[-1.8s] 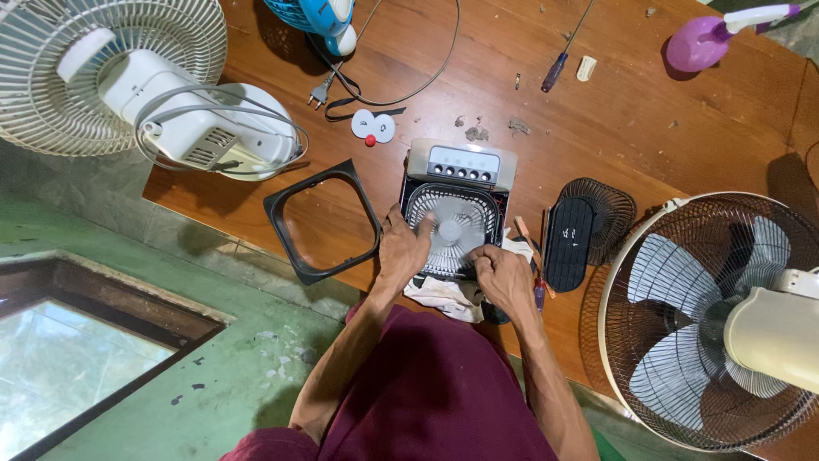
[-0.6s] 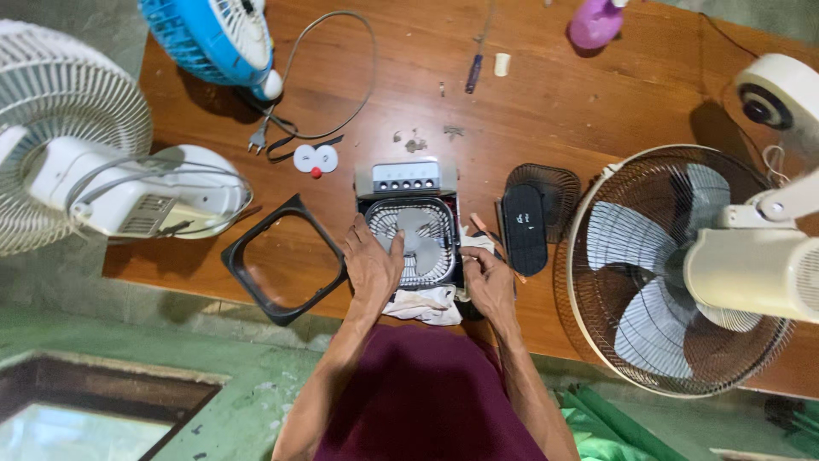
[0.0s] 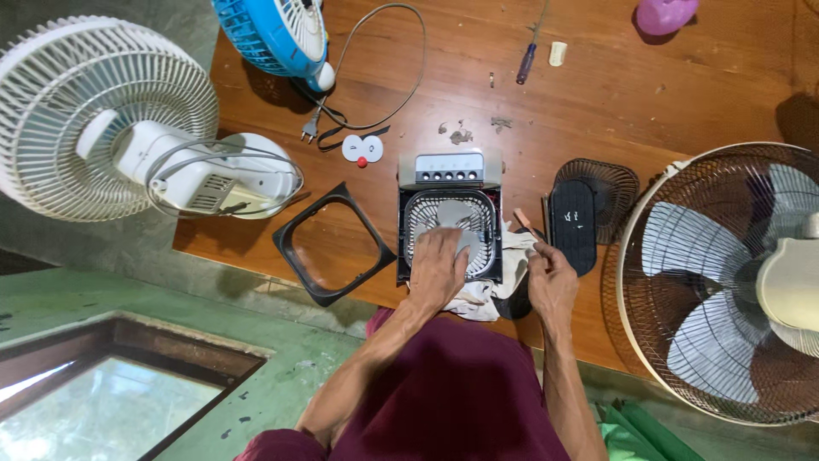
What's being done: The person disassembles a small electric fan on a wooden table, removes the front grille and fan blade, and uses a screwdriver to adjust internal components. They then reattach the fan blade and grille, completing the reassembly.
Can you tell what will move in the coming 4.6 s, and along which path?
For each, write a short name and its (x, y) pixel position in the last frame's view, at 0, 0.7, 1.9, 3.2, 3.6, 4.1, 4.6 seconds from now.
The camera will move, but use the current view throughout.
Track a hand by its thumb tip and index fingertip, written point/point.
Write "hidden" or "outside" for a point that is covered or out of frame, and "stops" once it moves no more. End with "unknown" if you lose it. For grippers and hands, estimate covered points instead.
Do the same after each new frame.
black oval plastic lid: (573, 227) (561, 219) (560, 214) (528, 172) stops
purple-handled screwdriver: (546, 230) (541, 226) (582, 274) stops
small grey fan blade: (453, 230) (435, 225) stops
left hand: (467, 253)/(459, 227) (487, 259)/(488, 246) (507, 230)/(508, 218) (502, 209)/(501, 199) (510, 214)/(510, 204) (501, 223)/(501, 212) (500, 224)/(499, 213)
right hand: (536, 256)/(538, 247) (536, 244)/(585, 227) (540, 234)/(587, 217) (544, 192)/(554, 195) (554, 200)/(552, 210) (547, 206)/(553, 213) (542, 209)/(547, 216)

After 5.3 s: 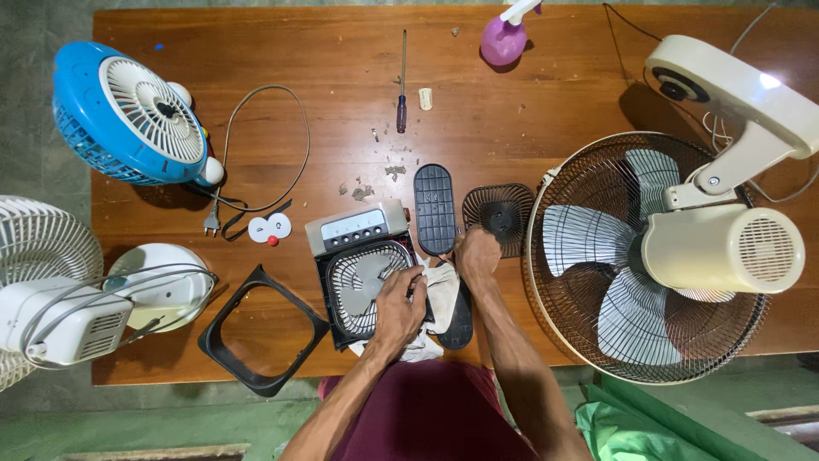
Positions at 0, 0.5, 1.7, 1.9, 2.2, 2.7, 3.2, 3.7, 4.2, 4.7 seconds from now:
black square fan grille: (499, 220) (486, 230) (449, 290) (450, 302) (453, 312) (457, 309) (429, 307) (431, 302) (423, 307) (369, 336)
left hand: (423, 281)/(420, 270) (430, 276)/(426, 260) (412, 291)/(420, 276) (412, 293)/(423, 276) (429, 293)/(445, 277) (421, 297)/(430, 276) (392, 325)/(385, 295) (398, 327)/(385, 293) (391, 333)/(377, 303) (335, 356)/(328, 343)
right hand: (459, 235)/(469, 243) (469, 255)/(471, 253) (509, 302)/(509, 298) (493, 332)/(499, 317) (475, 353)/(486, 333) (498, 349)/(505, 331) (481, 315)/(481, 305) (480, 310)/(480, 300) (473, 312)/(473, 303) (426, 337)/(424, 324)

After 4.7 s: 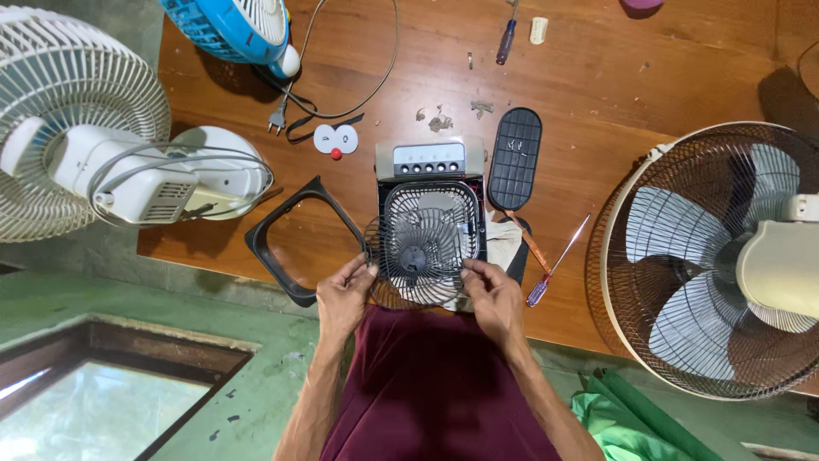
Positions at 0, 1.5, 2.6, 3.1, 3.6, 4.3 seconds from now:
black square fan grille: (413, 259) (429, 231) (428, 227) stops
left hand: (372, 268)/(365, 254) (389, 239)/(383, 231) (387, 235)/(384, 232) (386, 233)/(384, 232) (388, 231)/(386, 229) (386, 239)/(379, 228)
right hand: (468, 277)/(467, 265) (477, 246)/(479, 239) (477, 240)/(479, 234) (476, 242)/(476, 243) (477, 244)/(478, 250) (475, 238)/(477, 247)

